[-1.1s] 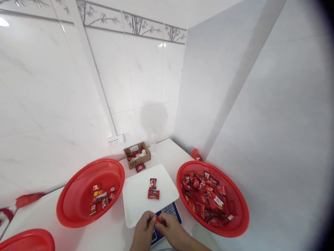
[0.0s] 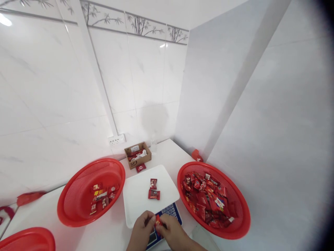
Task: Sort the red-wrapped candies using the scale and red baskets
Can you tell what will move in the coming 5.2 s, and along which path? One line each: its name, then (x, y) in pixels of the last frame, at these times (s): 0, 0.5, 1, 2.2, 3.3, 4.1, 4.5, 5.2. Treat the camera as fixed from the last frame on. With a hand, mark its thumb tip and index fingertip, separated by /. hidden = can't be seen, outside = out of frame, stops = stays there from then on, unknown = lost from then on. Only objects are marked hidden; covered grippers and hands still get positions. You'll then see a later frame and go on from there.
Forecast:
small orange-red candy: (158, 220) (159, 224) (157, 220) (161, 217) (161, 224) (167, 240) (167, 238) (165, 222)
left hand: (157, 215)/(155, 222) (161, 220)/(157, 226) (156, 214)/(154, 222) (157, 213)/(163, 220) (158, 224)/(163, 225) (163, 237)/(163, 238) (163, 237)/(162, 238) (166, 225)/(161, 228)
right hand: (158, 226)/(159, 234) (154, 230)/(163, 232) (158, 215)/(162, 226) (169, 223)/(166, 215) (171, 232)/(172, 234) (172, 237)/(178, 247) (173, 237)/(176, 248) (167, 224)/(175, 230)

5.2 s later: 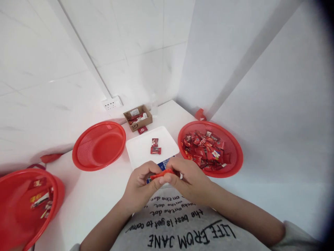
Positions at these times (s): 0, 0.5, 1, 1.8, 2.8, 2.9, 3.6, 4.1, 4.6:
small orange-red candy: (162, 174) (164, 177) (166, 181) (165, 181) (147, 156) stops
small orange-red candy: hidden hidden hidden hidden hidden hidden hidden (190, 145) (160, 144)
left hand: (162, 176)/(158, 179) (163, 180)/(163, 187) (162, 186)/(164, 173) (164, 184)/(167, 180) (149, 153)/(144, 146) (155, 156)/(151, 148) (150, 166)/(147, 158) (152, 164)/(150, 157) (148, 167)/(146, 160)
right hand: (163, 177)/(172, 179) (171, 181)/(173, 184) (171, 181)/(165, 183) (171, 183)/(171, 183) (170, 163)/(167, 161) (177, 156)/(174, 154) (188, 155)/(185, 151) (189, 145)/(186, 144) (188, 154)/(186, 152)

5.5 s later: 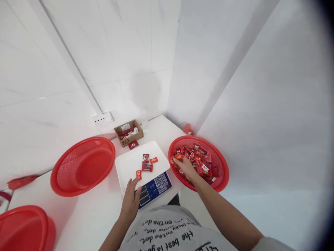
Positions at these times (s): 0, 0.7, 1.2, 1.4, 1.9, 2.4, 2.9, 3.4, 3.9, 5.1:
dark red candy with grey label: (147, 167) (147, 167) (147, 167) (147, 167) (139, 170) (117, 168) (93, 165) (93, 165) hidden hidden
small orange-red candy: (179, 156) (154, 160) (154, 160) (154, 160) (154, 160) (154, 160) (153, 157) hidden hidden hidden
red candy packet: (175, 161) (155, 170) (155, 170) (155, 170) (155, 170) (155, 170) (157, 165) (150, 159) hidden hidden
left hand: (138, 187)/(139, 179) (134, 190)/(134, 182) (145, 187)/(145, 178) (143, 179)/(143, 173) (135, 173)/(142, 170) (106, 165)/(107, 159) (161, 170)/(158, 157) (150, 161)/(149, 159) (100, 159)/(89, 159) (137, 174)/(133, 169)
right hand: (173, 158)/(172, 160) (158, 162)/(156, 158) (174, 176)/(172, 166) (173, 176)/(172, 166) (174, 177)/(172, 166) (175, 178)/(172, 166) (175, 178)/(171, 166) (175, 179)/(171, 166) (173, 175)/(173, 164) (185, 169)/(179, 163)

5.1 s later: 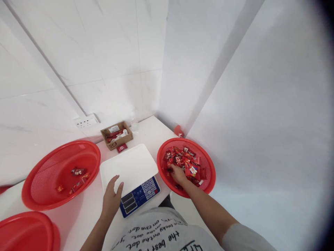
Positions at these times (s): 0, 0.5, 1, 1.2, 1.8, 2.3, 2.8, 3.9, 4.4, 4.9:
small dark red candy: hidden hidden (136, 161) (120, 172) (113, 177) stops
plain red candy packet: hidden hidden hidden hidden (126, 192) (118, 183) stops
red candy packet with dark and white print: hidden hidden hidden (140, 159) (133, 172) stops
red candy packet with lettering: hidden hidden hidden hidden hidden (149, 176) (135, 198) (127, 179) (131, 183) (129, 185)
red candy packet with white picture: hidden hidden (148, 169) (140, 171) (137, 191) (150, 184) (145, 208) (150, 204) (152, 203) (149, 203)
left hand: (121, 183)/(119, 176) (122, 187)/(121, 181) (121, 191)/(121, 184) (119, 193)/(119, 186) (134, 188)/(134, 182) (130, 190)/(130, 185) (133, 198)/(131, 201) (126, 184)/(128, 188) (128, 204)/(131, 189) unknown
right hand: (173, 173)/(168, 166) (179, 159)/(180, 153) (145, 160)/(147, 154) (138, 164)/(140, 158) (133, 176)/(135, 170) (145, 177)/(147, 175) (137, 205)/(135, 200) (142, 196)/(143, 193) (152, 202)/(151, 193) (149, 203)/(148, 194)

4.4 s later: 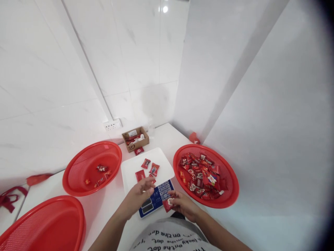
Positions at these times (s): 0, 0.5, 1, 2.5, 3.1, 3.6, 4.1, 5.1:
plain red candy packet: (140, 176) (140, 176) (140, 176) (136, 176) (135, 177) (134, 180) stops
red candy packet with white picture: (169, 204) (165, 205) (167, 201) (169, 198) (159, 177) stops
right hand: (170, 201)/(169, 194) (167, 202)/(165, 194) (168, 198)/(168, 191) (169, 193)/(170, 189) (161, 182)/(162, 172) (180, 181)/(178, 176) (184, 185)/(183, 181) (188, 188)/(187, 187)

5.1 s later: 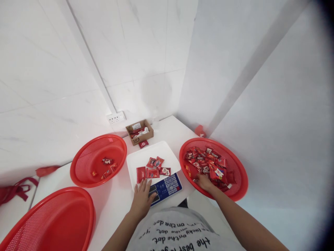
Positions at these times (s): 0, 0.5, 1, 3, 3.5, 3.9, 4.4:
red candy packet with white picture: hidden (198, 172) (169, 190) hidden hidden hidden hidden
red plastic basket: (52, 226) (52, 226) (52, 226) (52, 226) (88, 221) (94, 214) (92, 210)
red plastic basket: (99, 160) (99, 160) (99, 160) hidden (31, 199) stops
left hand: (153, 192)/(151, 181) (155, 192)/(155, 184) (173, 199)/(174, 204) unknown
right hand: (195, 181)/(193, 180) (197, 171)/(196, 173) (166, 195)/(167, 196) (189, 183)/(189, 173) stops

